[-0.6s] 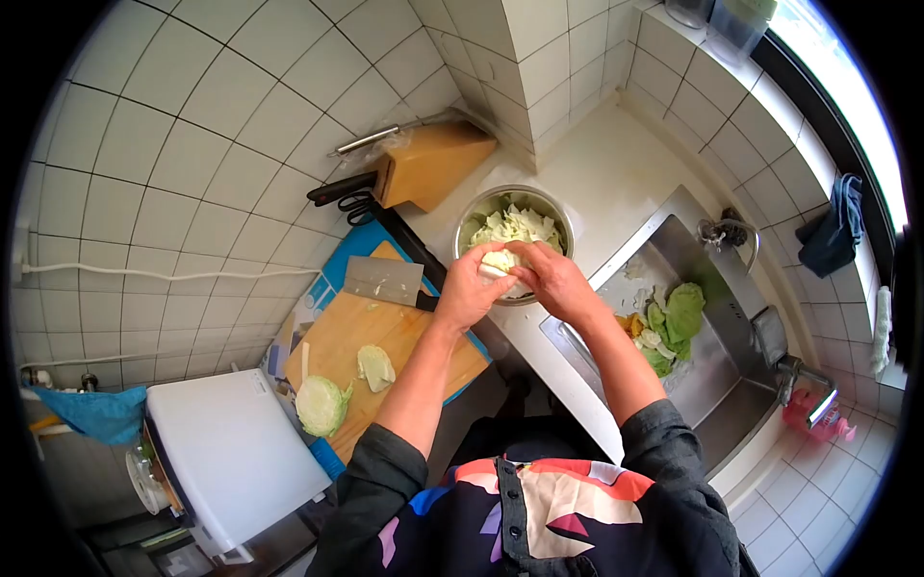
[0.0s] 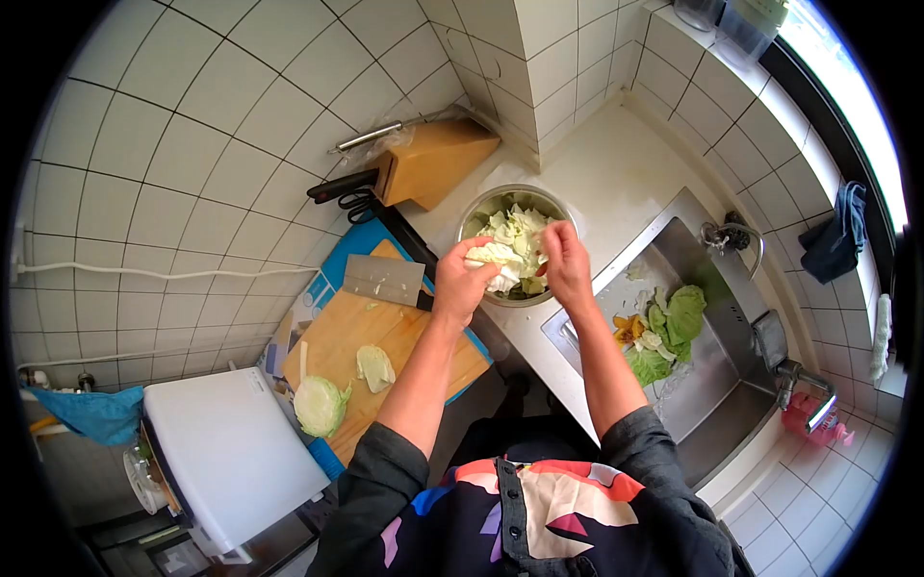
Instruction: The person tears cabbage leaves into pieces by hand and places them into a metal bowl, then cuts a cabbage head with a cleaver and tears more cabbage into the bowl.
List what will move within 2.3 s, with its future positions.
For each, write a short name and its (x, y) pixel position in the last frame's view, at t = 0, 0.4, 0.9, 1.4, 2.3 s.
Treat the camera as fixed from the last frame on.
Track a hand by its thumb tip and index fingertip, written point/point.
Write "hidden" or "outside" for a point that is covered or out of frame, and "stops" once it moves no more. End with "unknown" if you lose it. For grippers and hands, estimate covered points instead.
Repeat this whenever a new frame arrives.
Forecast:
pale cabbage chunk: (495, 264) (499, 276) (499, 282) (493, 279) (499, 293)
torn cabbage leaf piece: (534, 255) (531, 249) (529, 244) (518, 247) (516, 257)
left hand: (500, 264)/(493, 240) (504, 280)/(500, 251) (503, 284)/(498, 260) (496, 248)/(497, 241) (507, 260)/(509, 244)
right hand: (541, 235)/(541, 230) (530, 233)/(531, 233) (525, 227)/(530, 229) (512, 250)/(514, 250) (514, 265)/(521, 248)

